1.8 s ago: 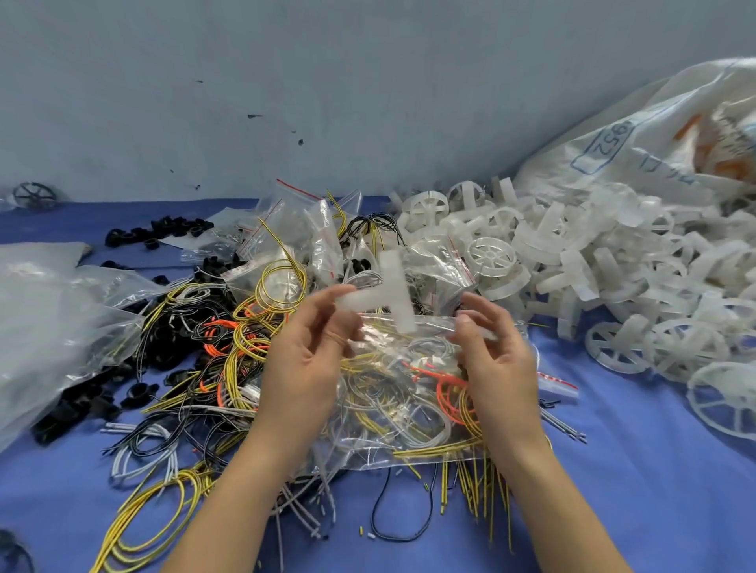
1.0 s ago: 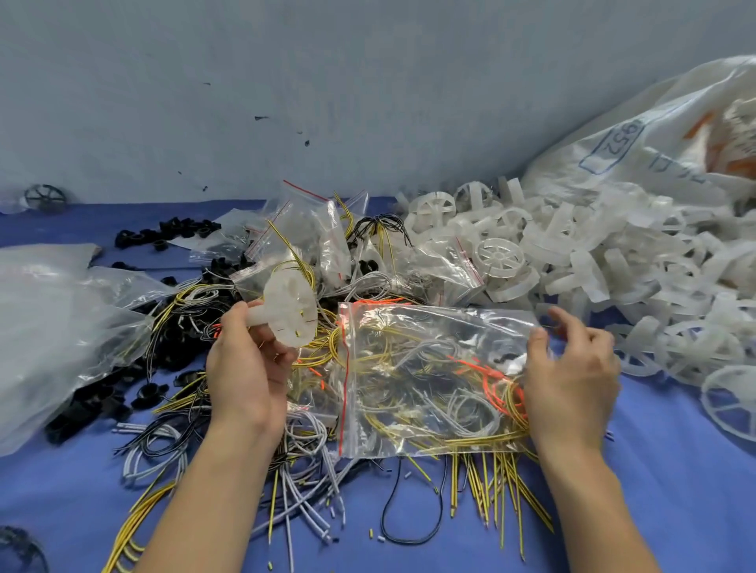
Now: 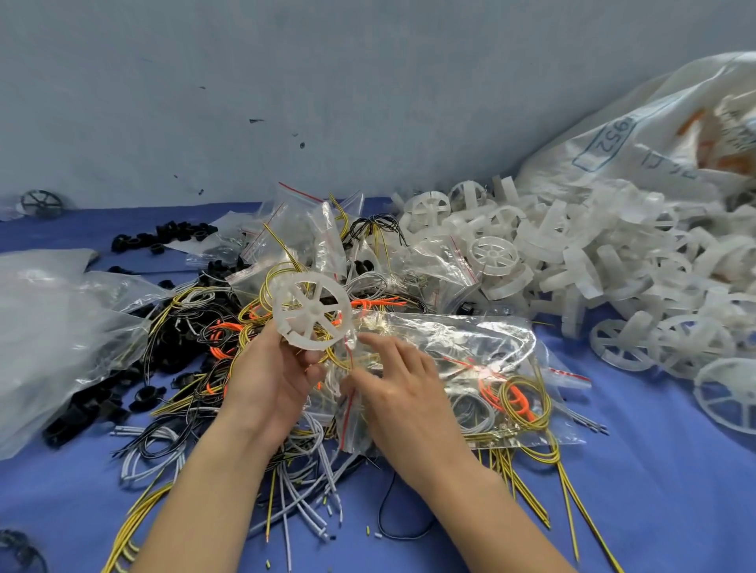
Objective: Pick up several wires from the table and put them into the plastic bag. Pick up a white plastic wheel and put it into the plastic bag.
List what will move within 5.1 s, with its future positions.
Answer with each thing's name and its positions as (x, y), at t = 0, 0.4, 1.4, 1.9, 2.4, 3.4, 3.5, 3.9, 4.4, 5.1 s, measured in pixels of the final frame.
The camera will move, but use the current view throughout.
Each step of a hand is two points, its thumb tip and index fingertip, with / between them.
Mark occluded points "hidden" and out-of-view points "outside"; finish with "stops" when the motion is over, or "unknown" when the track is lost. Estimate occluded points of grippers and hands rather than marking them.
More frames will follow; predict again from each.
clear zip bag with red seal holding wires: (449, 380) (454, 367) (457, 378) (463, 375) (435, 388) (429, 386) (427, 385) (427, 386) (418, 381) (449, 383)
white plastic wheel: (312, 311) (348, 328) hidden hidden hidden (506, 351) stops
white plastic wheel: (579, 273) (579, 273) (579, 273) (579, 273) (579, 273) (579, 273) (581, 298) (569, 314) (534, 295) (295, 337)
white plastic wheel: (571, 312) (571, 312) (571, 312) (571, 312) (571, 312) (571, 312) (572, 314) (578, 321) (589, 336) (578, 331)
left hand: (306, 311)/(318, 313) (313, 321)/(341, 327) unknown
right hand: (374, 411)/(352, 391) (396, 357)/(392, 349) (361, 366)/(354, 361) (386, 362)/(369, 363) (452, 337)/(440, 309) (551, 330)/(552, 321) (561, 329)/(562, 319) (563, 347)/(591, 315) (530, 301)/(530, 272) (386, 393)/(334, 375)

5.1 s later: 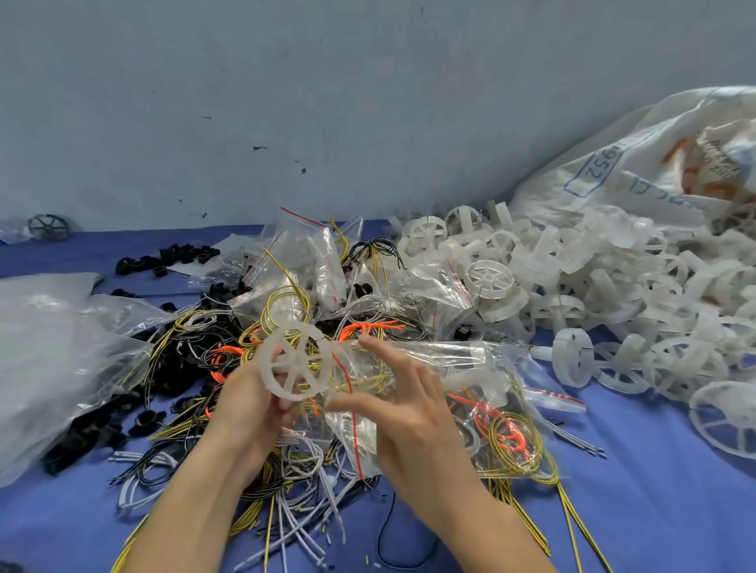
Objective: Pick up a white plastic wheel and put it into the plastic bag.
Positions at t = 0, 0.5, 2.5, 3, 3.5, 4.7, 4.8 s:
clear zip bag with red seal holding wires: (446, 408) (452, 407) (470, 425) (466, 432) (478, 426) stops
white plastic wheel: (295, 362) (350, 406) hidden (509, 431) stops
small zip bag of metal parts: (327, 272) (327, 272) (327, 272) (327, 272) (327, 272) (368, 343) (365, 336)
left hand: (284, 343)/(300, 371) (347, 370)/(354, 409) unknown
right hand: (385, 418)/(334, 401) (372, 400)/(358, 403) (380, 409)/(353, 410) (401, 393)/(364, 390) (399, 395)/(368, 382) (380, 361)/(370, 365) (379, 366)/(373, 366)

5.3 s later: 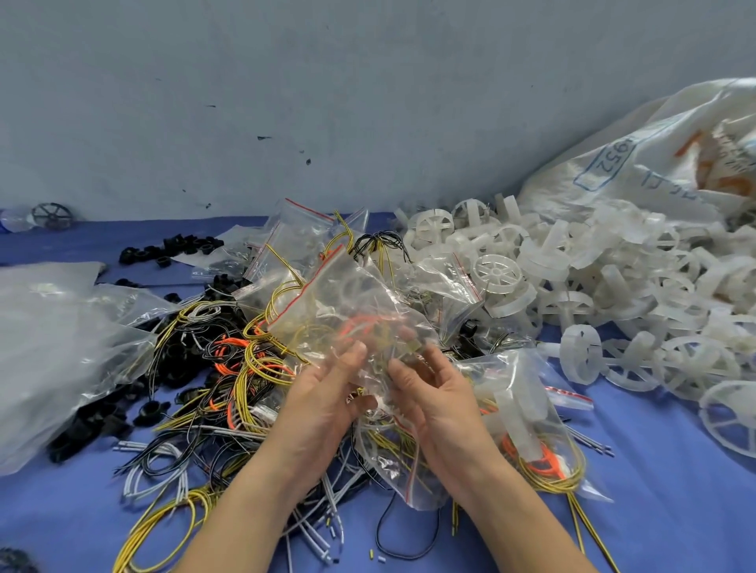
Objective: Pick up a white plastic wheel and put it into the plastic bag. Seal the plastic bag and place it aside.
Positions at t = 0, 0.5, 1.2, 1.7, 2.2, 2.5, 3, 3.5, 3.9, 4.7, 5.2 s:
clear zip bag with red seal holding wires: (487, 423) (489, 429) (524, 435) (482, 411) (478, 409) (490, 414) (478, 416) (473, 409) (436, 346) (507, 433) (426, 415)
small zip bag of metal parts: (352, 321) (263, 368) (342, 346) (417, 333) (441, 381) (448, 392) (463, 412) (448, 394) (435, 352) (504, 458) (426, 431)
left hand: (367, 345)/(382, 329) (286, 365)/(310, 365) (392, 393)/(432, 376) (415, 343)/(406, 334) (397, 364)/(417, 369) (434, 372)/(433, 373) (416, 373)/(431, 365) (397, 381)/(396, 397) (384, 221)/(377, 243) (403, 382)/(393, 385) (332, 318)/(318, 339)
right hand: (387, 361)/(391, 333) (375, 388)/(384, 357) (392, 365)/(397, 375) (449, 301)/(447, 310) (452, 297)/(450, 303) (425, 315)/(421, 322) (474, 277)/(449, 278) (408, 298)/(402, 317) (516, 184)/(501, 195) (553, 225)/(551, 198) (530, 237)/(518, 213)

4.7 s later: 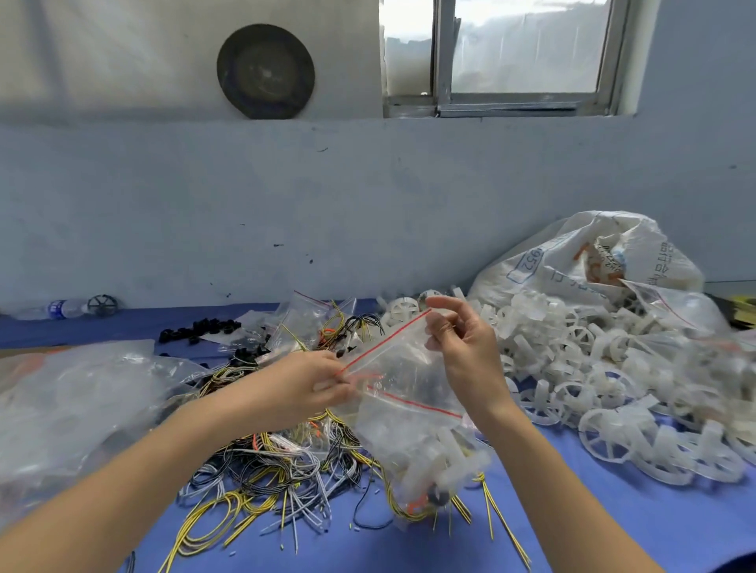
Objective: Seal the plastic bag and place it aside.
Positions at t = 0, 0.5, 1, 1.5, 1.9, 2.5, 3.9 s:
clear zip bag with red seal holding wires: (411, 413) (373, 407) (362, 399) (364, 412) (370, 410) (370, 411) (368, 416)
small zip bag of metal parts: (408, 423) (373, 414) (366, 399) (364, 407) stops
left hand: (360, 388)/(358, 395) (328, 358)/(321, 370) (304, 340)/(300, 357) (382, 339)/(373, 349) (390, 329)/(383, 343) (390, 333)/(379, 350) (370, 337)/(370, 345)
right hand: (431, 313)/(426, 302) (423, 319)/(420, 307) (403, 323)/(394, 335) (389, 329)/(382, 337) (395, 328)/(385, 332) (398, 332)/(389, 340) (380, 344)/(376, 345)

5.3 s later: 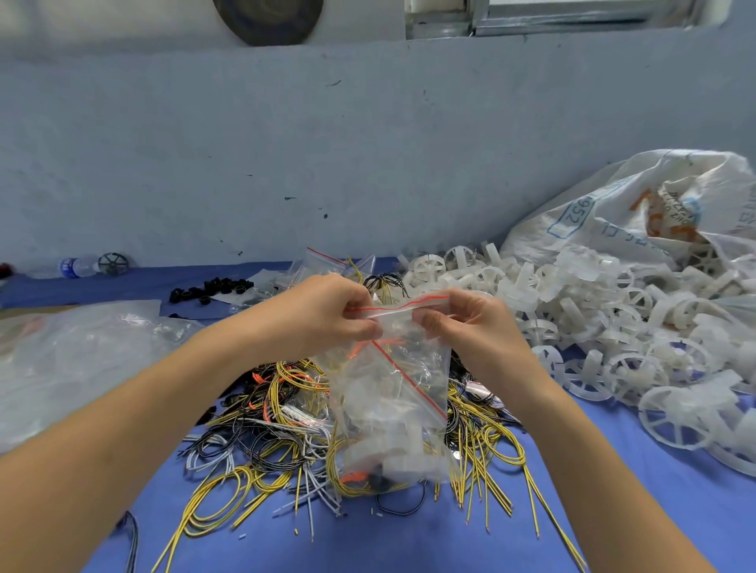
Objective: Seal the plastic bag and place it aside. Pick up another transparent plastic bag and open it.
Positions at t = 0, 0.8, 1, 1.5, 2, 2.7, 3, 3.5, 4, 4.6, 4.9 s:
left hand: (384, 325)/(365, 332) (362, 325)/(352, 336) (366, 323)/(352, 334) (355, 301)/(355, 298) (359, 317)/(366, 312) (366, 313)/(367, 315) (399, 305)/(401, 311) (415, 307)/(410, 311) (412, 306)/(404, 306) (414, 306)/(405, 304) (403, 309)/(399, 306)
right hand: (415, 314)/(411, 305) (410, 305)/(396, 296) (378, 306)/(373, 306) (404, 298)/(395, 306) (403, 298)/(390, 296) (442, 300)/(435, 297) (437, 297)/(429, 293) (433, 301)/(420, 311) (431, 300)/(422, 303) (418, 302)/(408, 308) (419, 303)/(411, 314)

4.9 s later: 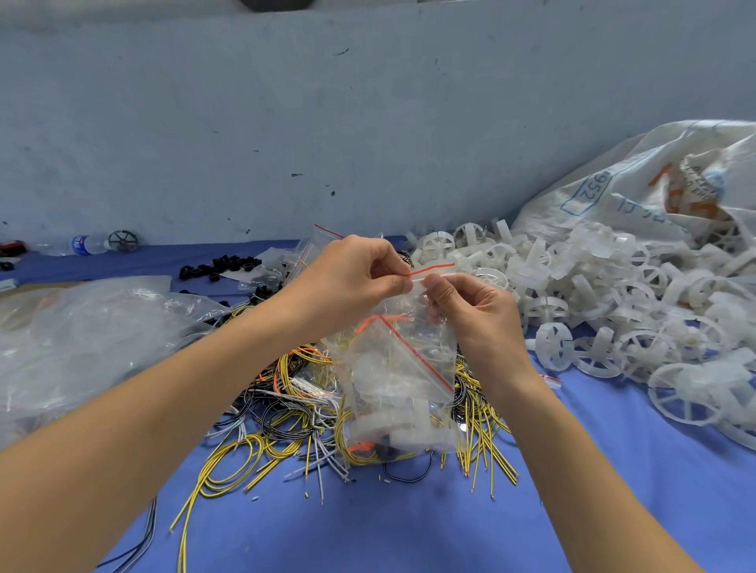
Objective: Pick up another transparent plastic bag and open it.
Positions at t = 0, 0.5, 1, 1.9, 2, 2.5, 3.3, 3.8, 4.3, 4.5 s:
small zip bag of metal parts: (397, 363) (400, 366) (401, 371) (403, 371) (402, 370) (405, 372) (405, 373) stops
left hand: (412, 281)/(408, 278) (406, 284)/(406, 281) (384, 292)/(386, 291) (388, 297)/(394, 293) (384, 299)/(388, 296) (372, 296)/(375, 294) (371, 298)/(376, 297) (352, 298)/(360, 295) (348, 290)/(356, 284) (352, 285)/(360, 269)
right hand: (429, 275)/(421, 286) (416, 282)/(405, 289) (423, 284)/(418, 283) (391, 291)/(386, 289) (392, 293)/(389, 291) (387, 290)/(390, 291) (380, 287)/(381, 291) (382, 288)/(383, 292) (361, 285)/(361, 286) (354, 284)/(355, 284)

